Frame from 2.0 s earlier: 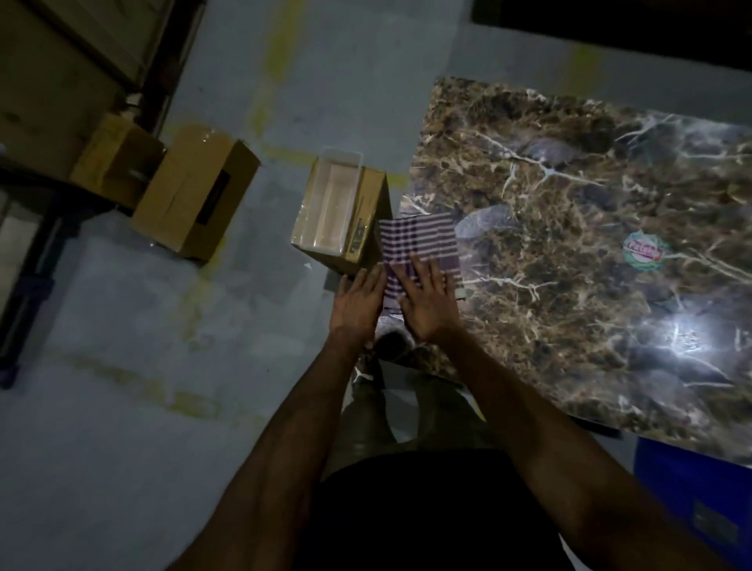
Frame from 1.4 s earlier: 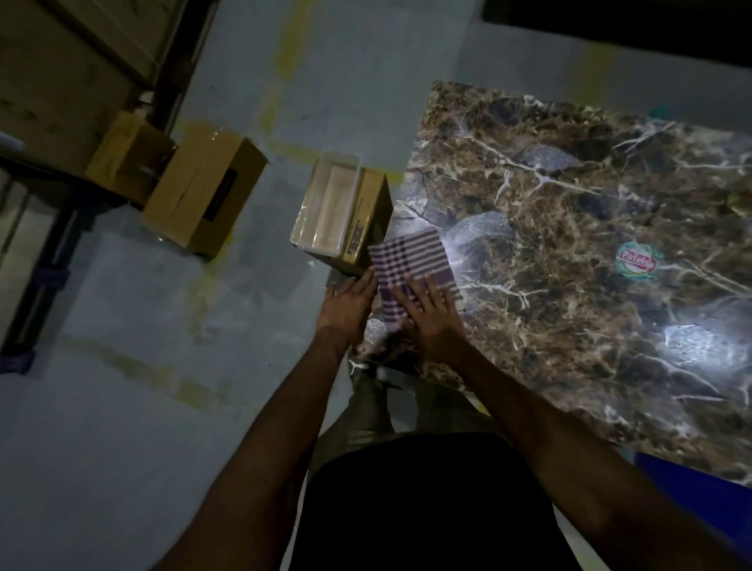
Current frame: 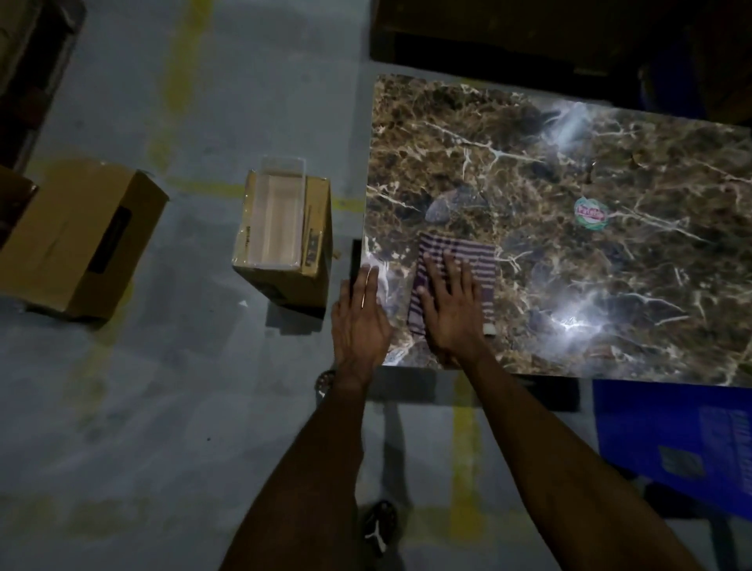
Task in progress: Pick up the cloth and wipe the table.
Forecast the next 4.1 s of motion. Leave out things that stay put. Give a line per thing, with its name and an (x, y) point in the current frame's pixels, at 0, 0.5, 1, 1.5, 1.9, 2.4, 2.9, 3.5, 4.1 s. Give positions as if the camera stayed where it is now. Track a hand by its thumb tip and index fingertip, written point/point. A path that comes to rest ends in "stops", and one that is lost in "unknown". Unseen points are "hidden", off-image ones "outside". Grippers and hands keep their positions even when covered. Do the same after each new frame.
purple and white striped cloth: (454, 284) (446, 298) (439, 309) (443, 315) (452, 319) (435, 321) (443, 333) (481, 341) (498, 314)
left hand: (375, 303)/(372, 271) (378, 302)/(373, 268) (378, 303)/(374, 267) (378, 303)/(374, 267) (377, 304)/(373, 267) (392, 307)/(384, 271) (388, 308)/(385, 274) stops
right hand: (426, 290)/(434, 258) (416, 302)/(423, 269) (409, 312)/(417, 280) (410, 319)/(418, 287) (420, 323)/(430, 290) (404, 329)/(411, 295) (418, 342)/(418, 308) (452, 343)/(456, 311) (467, 312)/(477, 280)

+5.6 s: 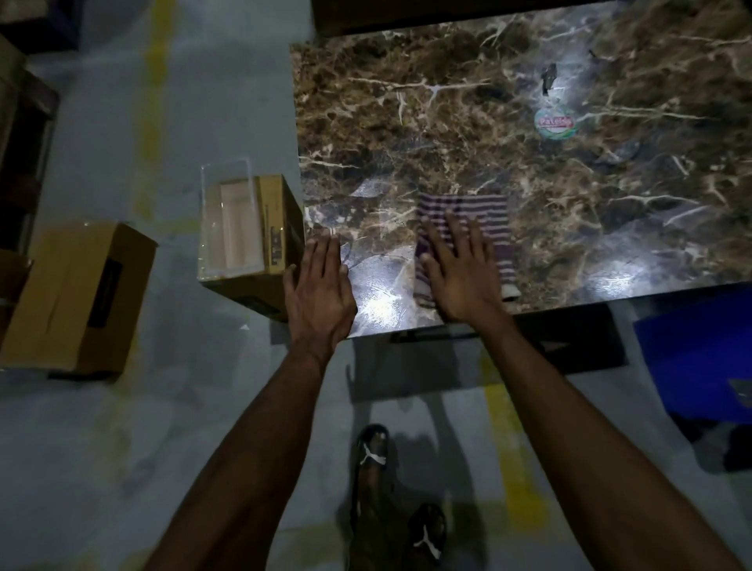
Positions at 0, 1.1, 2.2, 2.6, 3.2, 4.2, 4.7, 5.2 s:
purple and white striped cloth: (464, 248) (399, 244) (385, 167) (384, 185) (373, 165) (374, 158) (373, 168) (379, 160)
left hand: (339, 268)/(329, 238) (335, 262)/(326, 236) (312, 184)/(297, 164) (316, 177)/(292, 164) (321, 184)/(297, 170) (314, 187)/(298, 172) stops
right hand: (428, 255)/(432, 220) (373, 263)/(367, 227) (358, 179)/(358, 150) (356, 201)/(354, 170) (342, 178)/(346, 147) (345, 170)/(350, 142) (344, 182)/(348, 153) (350, 170)/(355, 141)

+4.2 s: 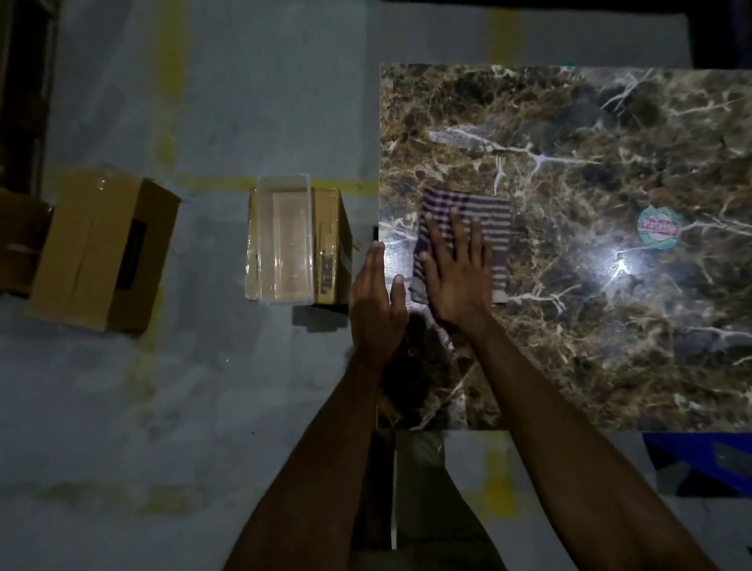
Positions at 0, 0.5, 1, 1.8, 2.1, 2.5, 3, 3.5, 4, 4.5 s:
purple and white striped cloth: (463, 247) (459, 257) (468, 249) (523, 335) (510, 340) (572, 359) (571, 368) (578, 353) (561, 336) (551, 286)
left hand: (396, 272)/(378, 244) (392, 273)/(378, 245) (391, 274)/(384, 245) (409, 300)/(412, 267) (444, 350)/(436, 312) (483, 365)/(472, 328) (482, 365)/(473, 329) (482, 365)/(473, 330) (478, 364)/(454, 327) (422, 285)/(422, 276)
right hand: (430, 254)/(438, 219) (426, 266)/(434, 231) (435, 255)/(444, 220) (489, 339)/(495, 303) (480, 349)/(485, 312) (533, 358)/(546, 324) (533, 370)/(544, 334) (543, 354)/(553, 319) (524, 339)/(537, 303) (517, 291)/(527, 255)

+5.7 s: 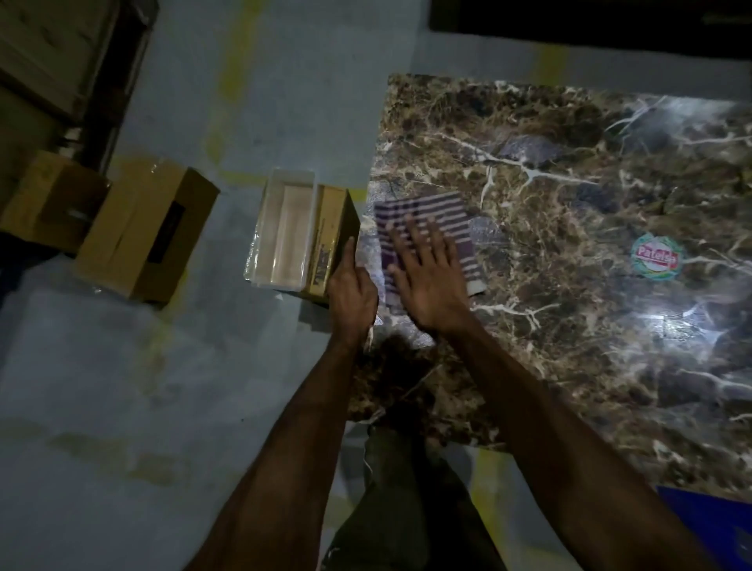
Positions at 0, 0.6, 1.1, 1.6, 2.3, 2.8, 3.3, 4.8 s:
purple and white striped cloth: (428, 250) (417, 246) (414, 228) (421, 210) (434, 227) (421, 225) (415, 213) (435, 216)
left hand: (357, 262)/(350, 241) (362, 261)/(357, 241) (376, 262)/(355, 231) (376, 267)/(368, 227) (373, 225)/(367, 195) (370, 222)/(358, 196) (370, 224)/(361, 195) (379, 220)/(377, 192)
right hand: (397, 263)/(403, 226) (387, 268)/(384, 230) (384, 246)/(382, 212) (392, 229)/(393, 192) (405, 245)/(399, 209) (396, 242)/(391, 207) (389, 231)/(384, 198) (410, 232)/(405, 199)

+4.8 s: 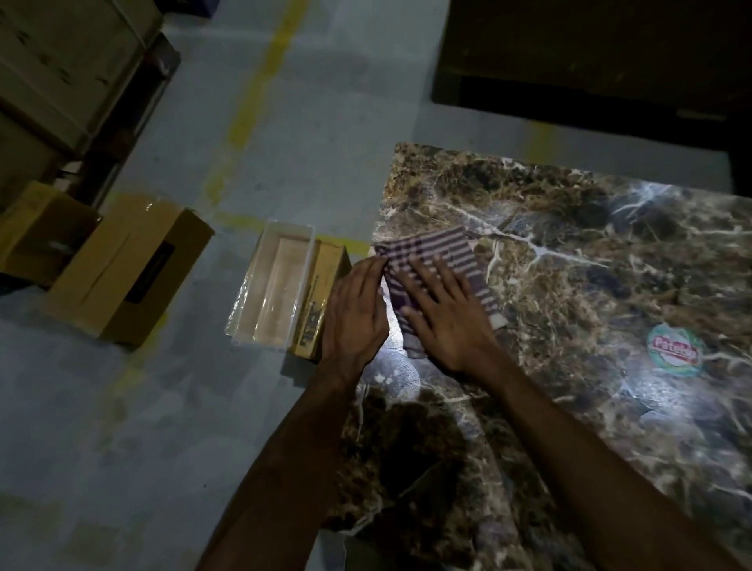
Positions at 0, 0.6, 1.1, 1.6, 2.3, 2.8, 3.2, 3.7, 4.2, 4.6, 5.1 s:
purple and white striped cloth: (438, 290) (466, 282) (434, 266) (422, 235) (452, 206) (452, 195) (438, 195) (437, 191) (459, 196) (493, 179) (529, 185)
left hand: (377, 289)/(378, 258) (375, 287)/(366, 253) (374, 285)/(370, 254) (374, 287)/(372, 255) (379, 242)/(379, 207) (379, 242)/(381, 209) (381, 240)/(381, 207) (385, 239)/(385, 208) (407, 236)/(401, 209) (417, 237)/(408, 207) (425, 238)/(423, 205)
right hand: (410, 305)/(407, 268) (436, 293)/(433, 255) (408, 281)/(405, 248) (396, 247)/(393, 215) (427, 217)/(423, 186) (426, 205)/(423, 175) (413, 206)/(408, 177) (410, 200)/(408, 173) (430, 207)/(430, 176) (460, 176)/(471, 148) (497, 178)/(508, 151)

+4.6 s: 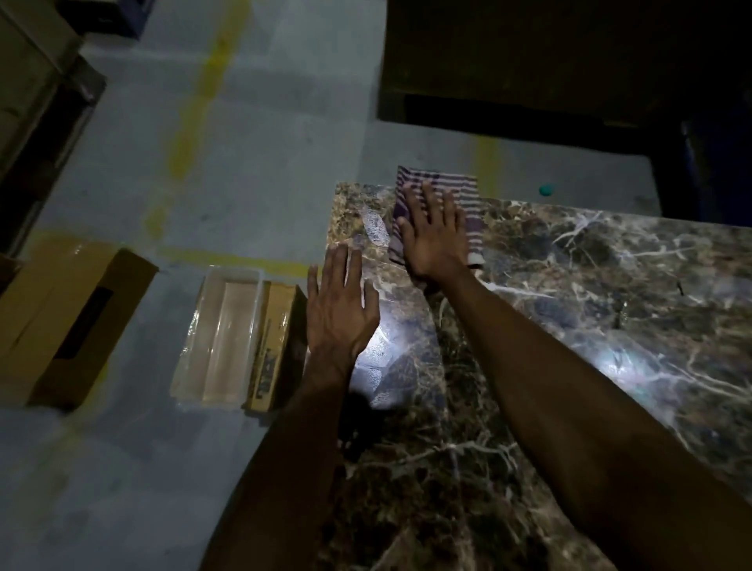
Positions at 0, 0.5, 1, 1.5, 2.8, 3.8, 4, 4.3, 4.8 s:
purple and white striped cloth: (437, 218) (472, 222) (495, 234) (484, 277) (459, 355) (495, 437) (473, 392) (448, 468) (433, 506)
left hand: (366, 284)/(354, 252) (374, 285)/(369, 250) (375, 284)/(371, 250) (371, 290)/(367, 266) (370, 425)/(370, 381) (364, 428)/(359, 389) (363, 428)/(357, 389) (365, 428)/(359, 390) (358, 430)/(358, 409)
right hand: (404, 217)/(413, 188) (440, 218)/(449, 188) (462, 233)/(468, 203) (451, 286)/(450, 253) (420, 355)/(434, 316) (457, 442)/(465, 396) (432, 391)/(451, 351) (415, 482)/(417, 432) (395, 525)/(400, 470)

